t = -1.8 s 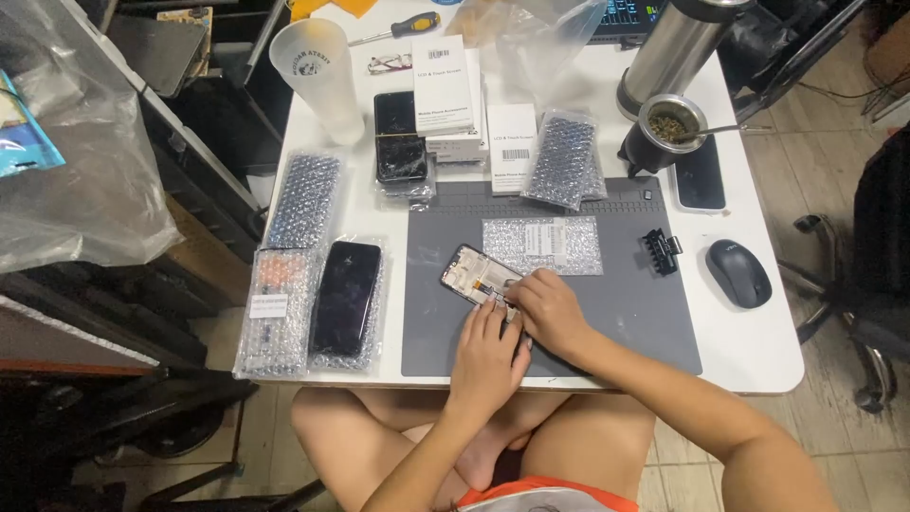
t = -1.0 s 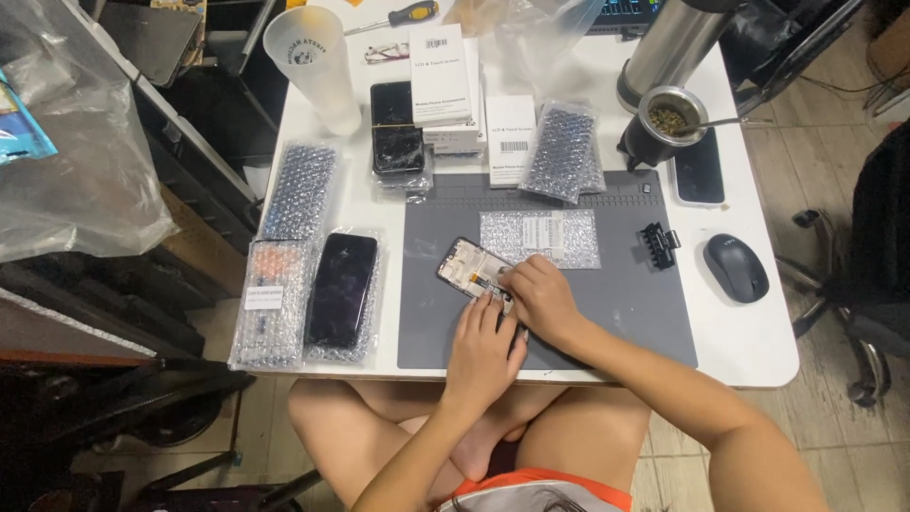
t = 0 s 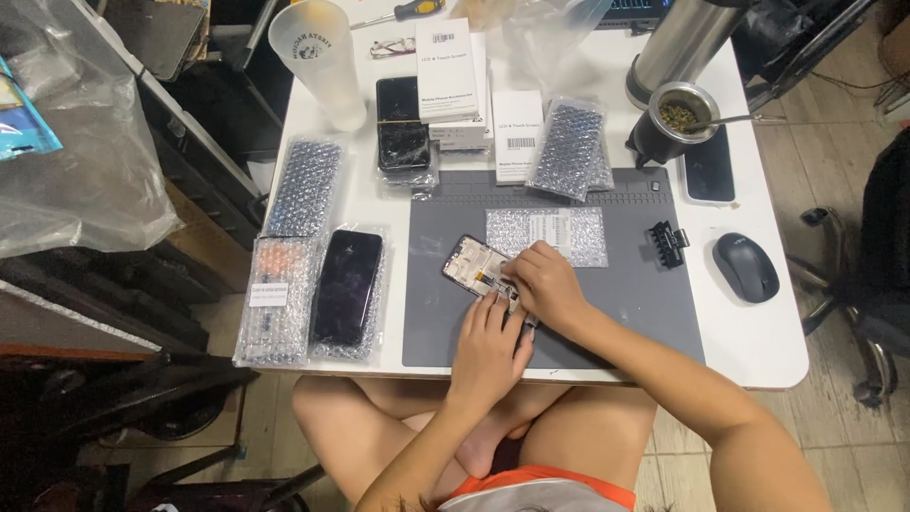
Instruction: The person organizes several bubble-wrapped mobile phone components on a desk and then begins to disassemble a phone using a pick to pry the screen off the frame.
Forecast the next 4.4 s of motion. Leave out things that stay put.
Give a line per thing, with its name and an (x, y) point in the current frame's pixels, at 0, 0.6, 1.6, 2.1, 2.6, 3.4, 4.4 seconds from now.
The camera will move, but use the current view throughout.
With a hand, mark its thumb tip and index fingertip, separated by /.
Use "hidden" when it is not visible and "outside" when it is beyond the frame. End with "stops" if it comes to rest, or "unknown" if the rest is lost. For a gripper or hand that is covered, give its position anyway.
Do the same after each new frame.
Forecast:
right hand: (510, 271)/(508, 273) (517, 274)/(515, 277) (520, 275)/(518, 279) (514, 279)/(515, 282) (517, 280)/(515, 283) (520, 291)/(518, 288) (516, 285)/(510, 284)

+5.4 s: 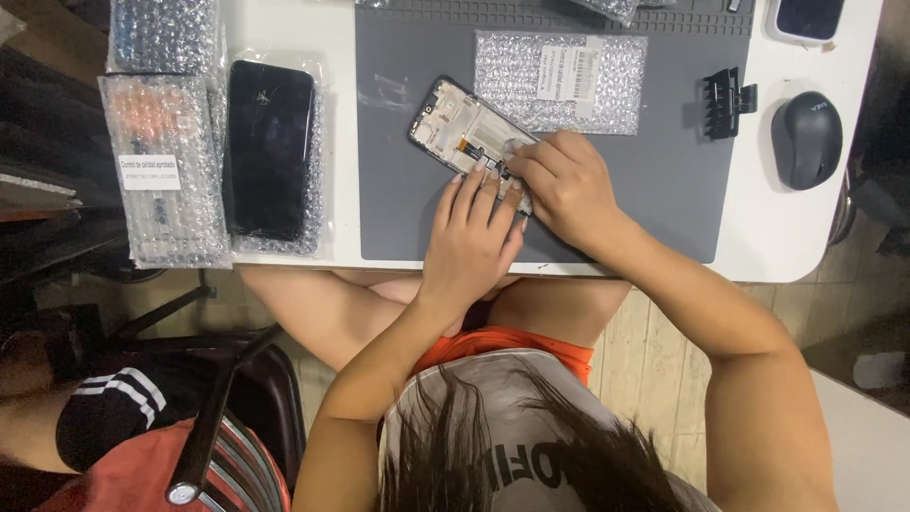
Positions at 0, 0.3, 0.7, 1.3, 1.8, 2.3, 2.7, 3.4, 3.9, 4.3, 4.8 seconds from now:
phone screen with silver-backed frame: (476, 141) (476, 141) (489, 148) (482, 151) (481, 163) (481, 165) (476, 170) (471, 165) (465, 168) (463, 166) (590, 85)
left hand: (523, 219)/(516, 187) (524, 218)/(517, 188) (522, 219)/(519, 190) (493, 204)/(482, 178) (488, 205)/(495, 157) (510, 216)/(513, 189) (530, 230)/(437, 176) (520, 222)/(456, 174) (529, 228)/(443, 175) (471, 217)/(425, 172) (580, 169)/(551, 105)
right hand: (516, 169)/(508, 165) (503, 156)/(494, 154) (543, 82)/(542, 92) (540, 101)/(542, 106) (525, 136)/(529, 140) (555, 96)/(560, 99) (577, 81)/(571, 88) (575, 88)/(572, 101) (553, 105)/(548, 110) (551, 110)/(547, 118) (565, 107)/(552, 79)

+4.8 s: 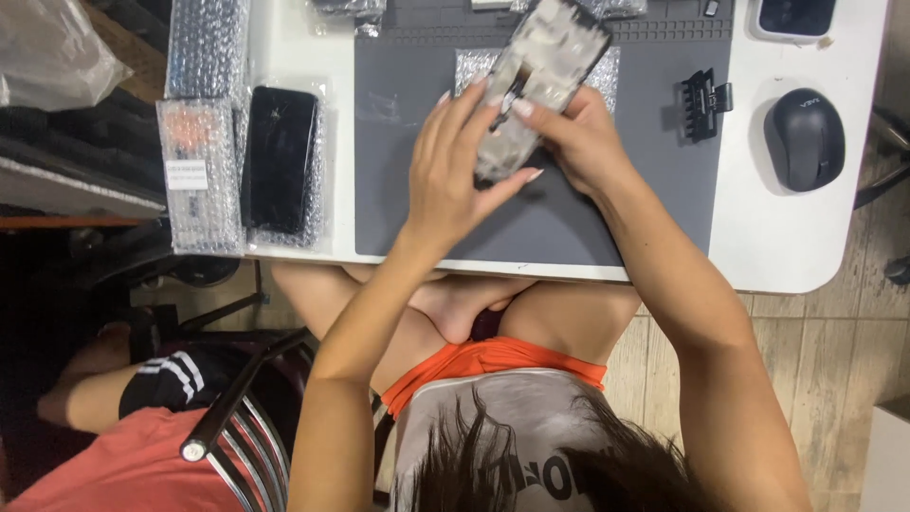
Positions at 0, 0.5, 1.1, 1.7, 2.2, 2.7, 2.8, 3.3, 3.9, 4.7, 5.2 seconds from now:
phone screen with silver-backed frame: (537, 88) (565, 63) (549, 58) (513, 82) (614, 75) (570, 120) (561, 128) (572, 108) (562, 117) (517, 139) (519, 139)
bubble wrap sleeve with large white label: (535, 91) (483, 103) (475, 124) (458, 80) (490, 127) (478, 119) (473, 118) (474, 74) (433, 40) (415, 42) (416, 44)
left hand: (537, 166)/(493, 105) (468, 68)/(495, 57) (459, 90)/(469, 66) (429, 50)/(403, 33) (431, 57)/(419, 39) (418, 42)/(395, 15) (413, 44)/(389, 12) (393, 66)/(402, 39) (445, 61)/(452, 59) (430, 55)/(430, 75) (419, 53)/(393, 95)
right hand: (517, 109)/(510, 86) (563, 55)/(564, 71) (629, 38)/(528, 57) (619, 109)/(568, 51) (612, 58)/outside (568, 99)/(555, 28) (555, 106)/(544, 38) (569, 79)/(570, 22) (559, 90)/(552, 29) (520, 120)/(514, 69) (514, 124)/(518, 69)

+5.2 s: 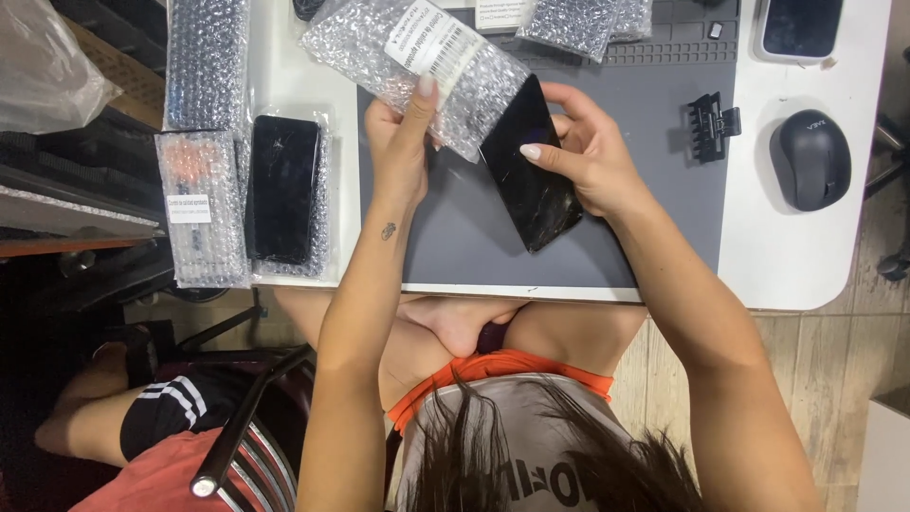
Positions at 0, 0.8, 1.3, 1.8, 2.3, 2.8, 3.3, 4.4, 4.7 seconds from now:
phone screen with silver-backed frame: (530, 164) (533, 163) (531, 169) (543, 158) (547, 137) (567, 132) (476, 154) (447, 186) (446, 187)
bubble wrap sleeve with large white label: (419, 65) (443, 60) (489, 128) (556, 106) (554, 113) (570, 122) (476, 154) (449, 181) (447, 185)
left hand: (428, 81)/(400, 121) (506, 136)/(499, 100) (525, 162)/(520, 141) (537, 163)/(521, 129) (524, 167)/(513, 137) (522, 186)/(514, 162) (414, 239)/(415, 221) (412, 241)/(417, 241) (415, 246)/(416, 244)
right hand: (526, 149)/(528, 93) (530, 148)/(567, 68) (560, 151)/(556, 135) (538, 169)/(543, 149) (558, 161)/(573, 137) (584, 158)/(584, 154) (489, 187)/(506, 189) (462, 194)/(460, 194) (461, 192)/(456, 188)

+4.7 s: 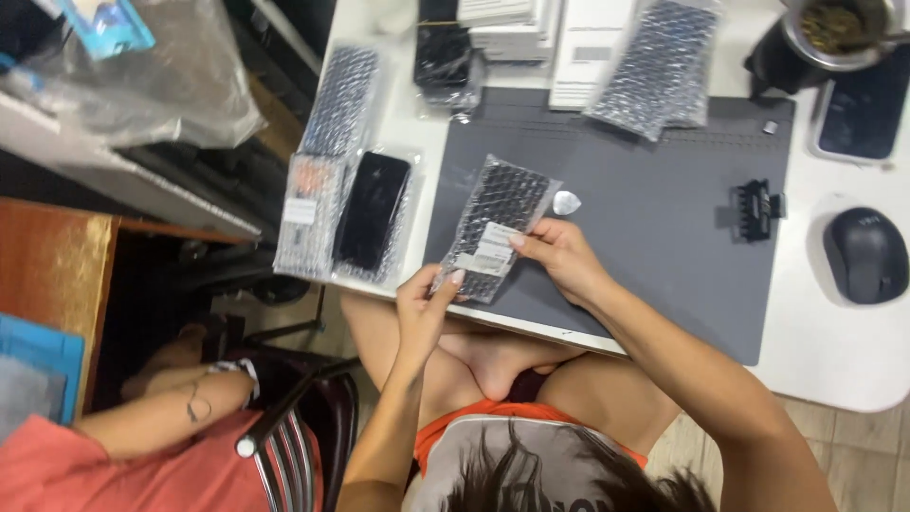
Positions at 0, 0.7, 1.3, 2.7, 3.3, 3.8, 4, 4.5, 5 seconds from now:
phone screen with silver-backed frame: (495, 230) (362, 218) (371, 216) stops
bubble wrap sleeve with large white label: (496, 229) (363, 217) (371, 215) stops
bubble wrap sleeve with small barcode stickers: (654, 65) (658, 67) (675, 75) (528, 122) (526, 130) (548, 162) (547, 161) (541, 149) (524, 141)
phone screen with black-backed frame: (654, 65) (650, 64) (660, 68) (535, 129) (536, 138) (563, 170) (560, 171) (548, 158) (536, 150)
left hand: (459, 275)/(461, 274) (342, 250)/(328, 250) (440, 240)/(442, 234) (566, 147)/(553, 147) (561, 156)/(551, 151) (525, 145)/(528, 169) (523, 143)/(526, 169) (518, 126)/(521, 141) (504, 128)/(514, 136)
right hand: (505, 235)/(503, 231) (612, 155)/(624, 109) (707, 124)/(700, 104) (536, 203)/(547, 197) (527, 208)/(538, 199) (627, 151)/(629, 162) (616, 160)/(619, 169) (614, 155)/(614, 154) (601, 155)/(619, 156)

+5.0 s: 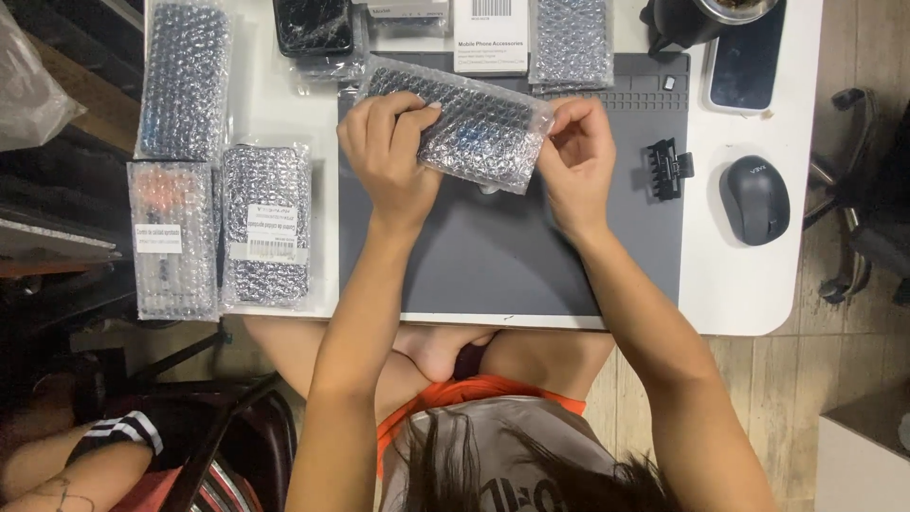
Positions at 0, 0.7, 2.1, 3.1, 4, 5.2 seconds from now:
bubble wrap sleeve with small barcode stickers: (452, 125) (467, 129) (410, 84) (432, 144) (503, 114) (503, 114)
phone screen with black-backed frame: (455, 125) (468, 131) (595, 79) (531, 120) (523, 134) (439, 151)
left hand: (422, 107)/(435, 116) (426, 115)/(451, 122) (324, 74)/(337, 108) (375, 82)/(369, 140) (517, 171)/(479, 83) (387, 132)/(483, 135)
right hand: (535, 130)/(557, 131) (514, 140)/(498, 146) (665, 58)/(649, 79) (591, 82)/(609, 125) (582, 88)/(569, 103) (494, 198)/(502, 168)

